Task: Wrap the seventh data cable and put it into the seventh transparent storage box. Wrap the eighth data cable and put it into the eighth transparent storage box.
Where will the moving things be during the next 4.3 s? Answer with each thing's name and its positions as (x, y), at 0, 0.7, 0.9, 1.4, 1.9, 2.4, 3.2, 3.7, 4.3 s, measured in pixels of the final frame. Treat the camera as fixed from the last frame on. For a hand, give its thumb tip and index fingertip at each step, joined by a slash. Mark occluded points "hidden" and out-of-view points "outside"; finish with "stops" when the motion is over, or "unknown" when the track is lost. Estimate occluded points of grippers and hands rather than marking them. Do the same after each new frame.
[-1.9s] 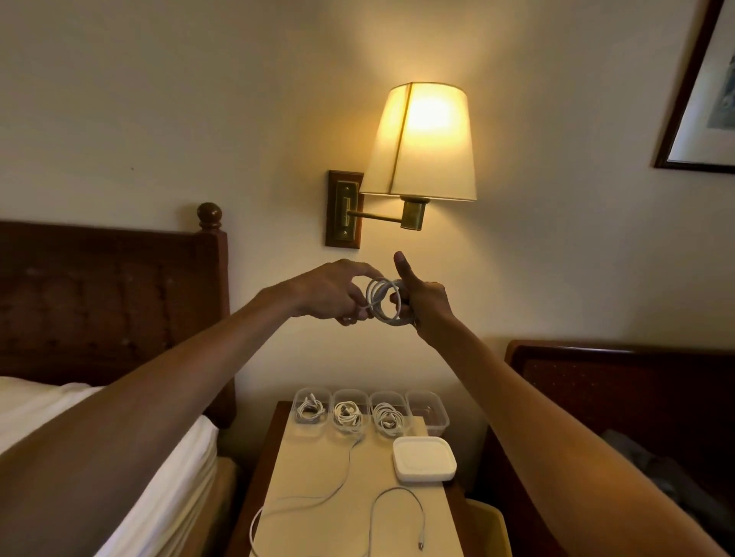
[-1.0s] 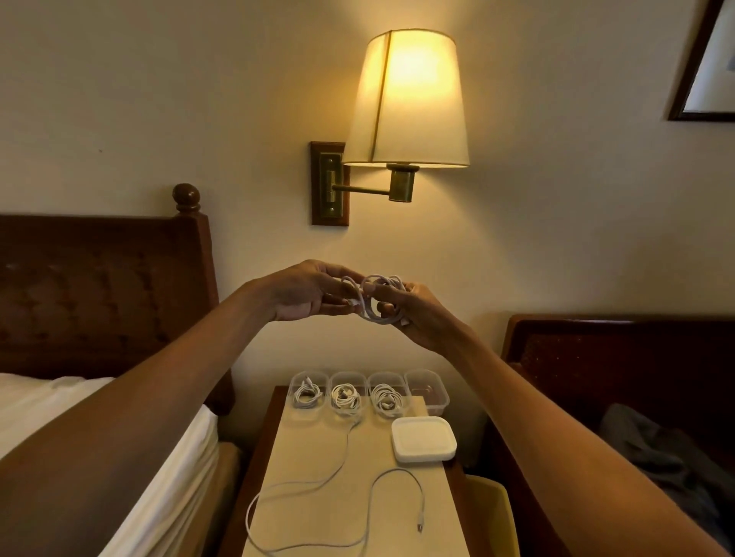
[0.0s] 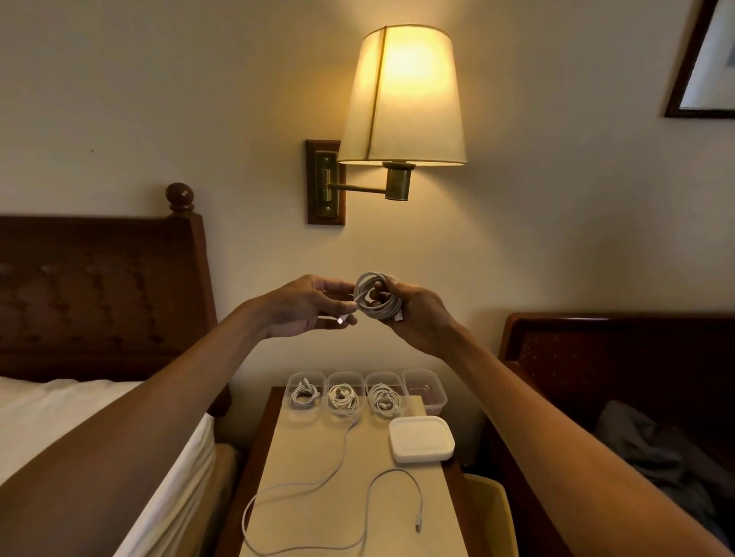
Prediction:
white data cable: (376, 296) (404, 333) (413, 344) (428, 364) (420, 381) (423, 387) (423, 393) stops
white data cable: (301, 505) (301, 505) (301, 505) (301, 505) (301, 505) (301, 505) (301, 505) (301, 505) (318, 509)
left hand: (354, 309)/(366, 294) (397, 339)/(398, 338) (404, 341)/(407, 344) (415, 368)/(423, 361) (412, 380)/(416, 376) (414, 385)/(416, 385) (411, 392)/(415, 391) (380, 396)/(383, 394) (366, 507)/(355, 489)
right hand: (388, 281)/(366, 283) (411, 326)/(411, 328) (421, 341)/(416, 340) (433, 369)/(431, 364) (424, 388)/(425, 383) (424, 396)/(425, 395) (436, 397)/(439, 398) (396, 395)/(394, 387) (389, 494)/(379, 463)

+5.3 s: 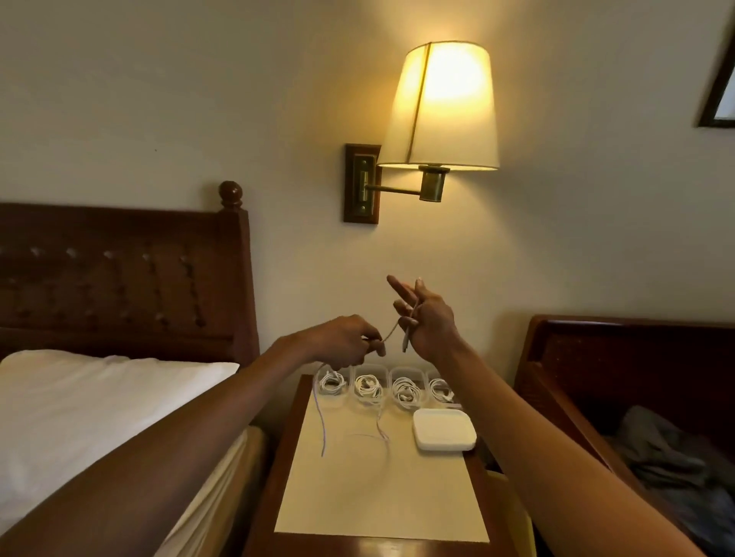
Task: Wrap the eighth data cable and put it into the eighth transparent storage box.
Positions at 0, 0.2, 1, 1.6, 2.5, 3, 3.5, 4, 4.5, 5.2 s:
white data cable: (385, 339) (389, 338) (382, 294) (399, 317) (385, 294) (396, 306) (384, 314) (387, 301) (395, 309) (380, 318)
left hand: (375, 340)/(382, 354) (391, 338)/(390, 348) (382, 278)/(385, 274) (386, 334)/(398, 345) (375, 266)/(380, 265) (377, 323)/(387, 332) (378, 297)/(376, 300) (343, 295)/(352, 298) (372, 334)/(377, 344) (355, 273)/(362, 269)
right hand: (417, 282)/(399, 286) (410, 288)/(394, 295) (396, 291)/(359, 323) (414, 270)/(382, 278) (394, 282)/(364, 313) (411, 265)/(377, 275) (382, 293)/(361, 327) (391, 263)/(378, 286) (399, 270)/(372, 288) (381, 268)/(386, 306)

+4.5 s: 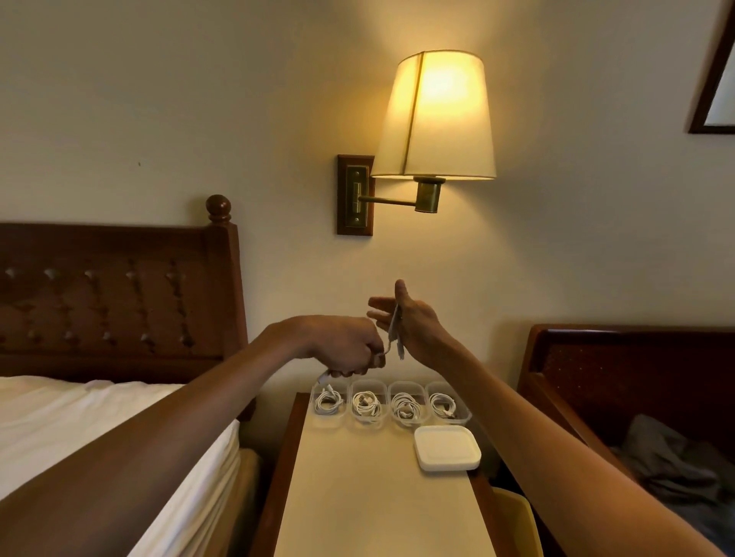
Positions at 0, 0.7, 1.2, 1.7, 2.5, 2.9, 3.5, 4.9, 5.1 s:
white data cable: (394, 325) (378, 336) (381, 323) (393, 322) (407, 315) (399, 314) (413, 344) (443, 401) (442, 401)
left hand: (372, 357)/(378, 367) (353, 291)/(359, 287) (359, 290)/(364, 289) (378, 307)/(378, 303) (394, 306)/(402, 296) (371, 303)/(383, 300) (395, 336)/(391, 330) (436, 406)/(435, 403) (435, 411)/(435, 405)
right hand: (398, 286)/(370, 306) (380, 286)/(387, 327) (383, 287)/(386, 316) (403, 287)/(387, 318) (417, 284)/(399, 308) (412, 280)/(399, 308) (419, 318)/(411, 344) (453, 398)/(452, 398) (453, 401)/(453, 401)

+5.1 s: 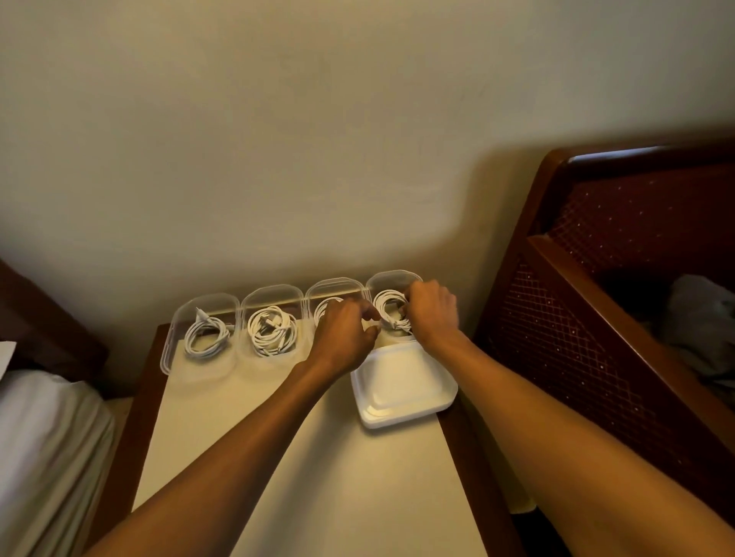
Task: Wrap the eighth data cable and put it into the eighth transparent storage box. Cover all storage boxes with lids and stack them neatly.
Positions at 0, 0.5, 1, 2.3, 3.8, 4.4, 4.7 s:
white data cable: (392, 309) (395, 308) (399, 279) (234, 524) (237, 516) stops
transparent storage box: (396, 303) (399, 305) (404, 277) (236, 521) stops
white plastic lid: (403, 381) (403, 381) (403, 381) (403, 381) (392, 401) (374, 443) (234, 504)
left hand: (380, 326)/(380, 315) (368, 304)/(371, 297) (366, 265)/(351, 263) (220, 540)/(193, 506) (348, 414)/(328, 408) (300, 428)/(301, 416) (199, 432)/(198, 437)
right hand: (410, 299)/(409, 298) (420, 292)/(429, 300) (434, 273)/(426, 288) (248, 530)/(289, 494) (438, 402)/(446, 396) (423, 440)/(438, 418) (278, 489)/(298, 486)

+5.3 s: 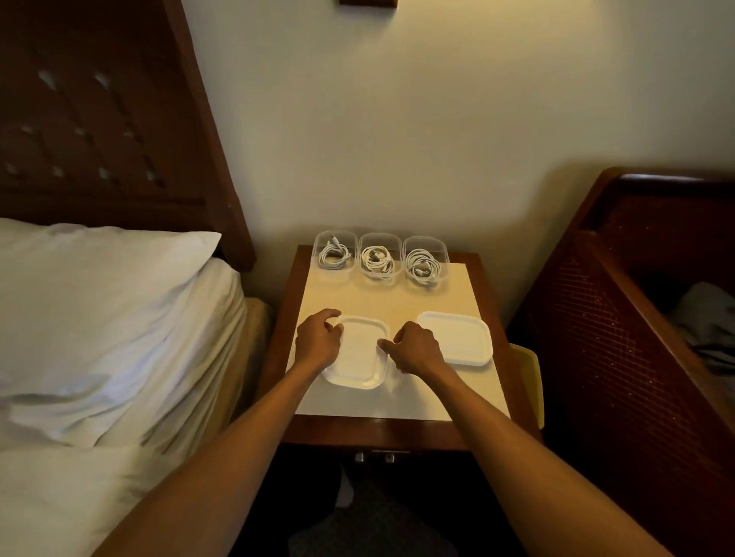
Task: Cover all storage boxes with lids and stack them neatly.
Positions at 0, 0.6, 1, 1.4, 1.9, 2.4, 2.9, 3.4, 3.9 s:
transparent storage box: (356, 362) (361, 362) (360, 363) (359, 360) (324, 350) (310, 335) stops
transparent storage box: (425, 262) (425, 262) (425, 262) (425, 262) (425, 262) (425, 262) (425, 262) (428, 260) (394, 298)
white plastic lid: (357, 351) (361, 348) (359, 349) (359, 348) (323, 339) (309, 324) stops
left hand: (339, 325)/(339, 313) (339, 323)/(332, 311) (336, 324)/(332, 314) (339, 321)/(334, 314) (309, 318)/(304, 319) (292, 304)/(288, 302) (331, 275)/(324, 270) (378, 272)/(375, 268) (375, 296)/(377, 304)
right hand: (373, 341)/(395, 347) (385, 326)/(387, 342) (386, 326)/(387, 345) (387, 327)/(387, 348) (352, 316)/(353, 334) (335, 302)/(336, 317) (422, 264)/(435, 269) (449, 271)/(449, 274) (423, 315)/(418, 316)

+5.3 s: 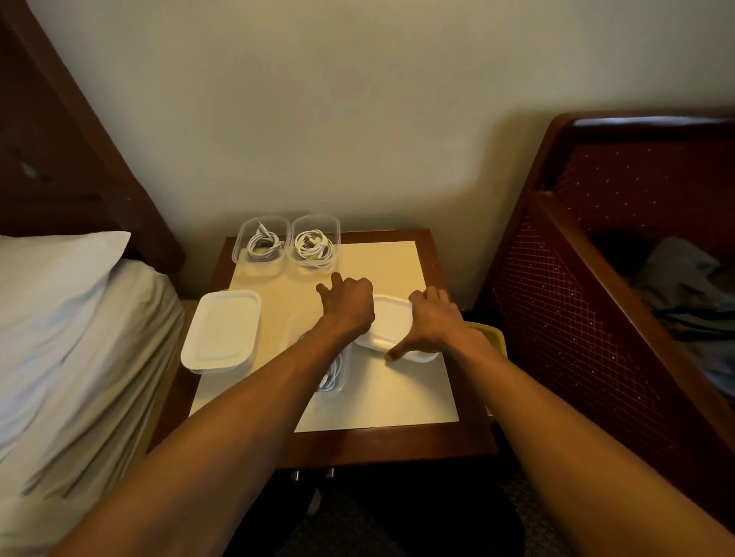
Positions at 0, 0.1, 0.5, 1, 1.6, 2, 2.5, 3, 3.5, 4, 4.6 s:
transparent storage box: (322, 362) (322, 362) (322, 362) (322, 362) (322, 362) (322, 362) (319, 363) (321, 365) (321, 365) (320, 365) (243, 316)
white plastic lid: (393, 325) (396, 324) (402, 321) (361, 298) (316, 349) (321, 348) (317, 349) (319, 352) (320, 352) (318, 353) (240, 306)
left hand: (363, 305)/(360, 293) (369, 302)/(364, 291) (379, 294)/(374, 284) (333, 260)/(329, 248) (291, 315)/(290, 302) (295, 314)/(297, 300) (288, 321)/(291, 303) (290, 322)/(295, 308) (292, 321)/(294, 305) (288, 324)/(287, 338) (205, 271)/(209, 293)
right hand: (386, 353)/(412, 301) (384, 353)/(418, 299) (387, 348)/(425, 293) (370, 284)/(386, 272) (330, 337)/(355, 339) (332, 334)/(359, 323) (339, 331)/(355, 333) (353, 322)/(343, 345) (347, 314)/(347, 337) (347, 315)/(340, 340) (271, 266)/(277, 291)

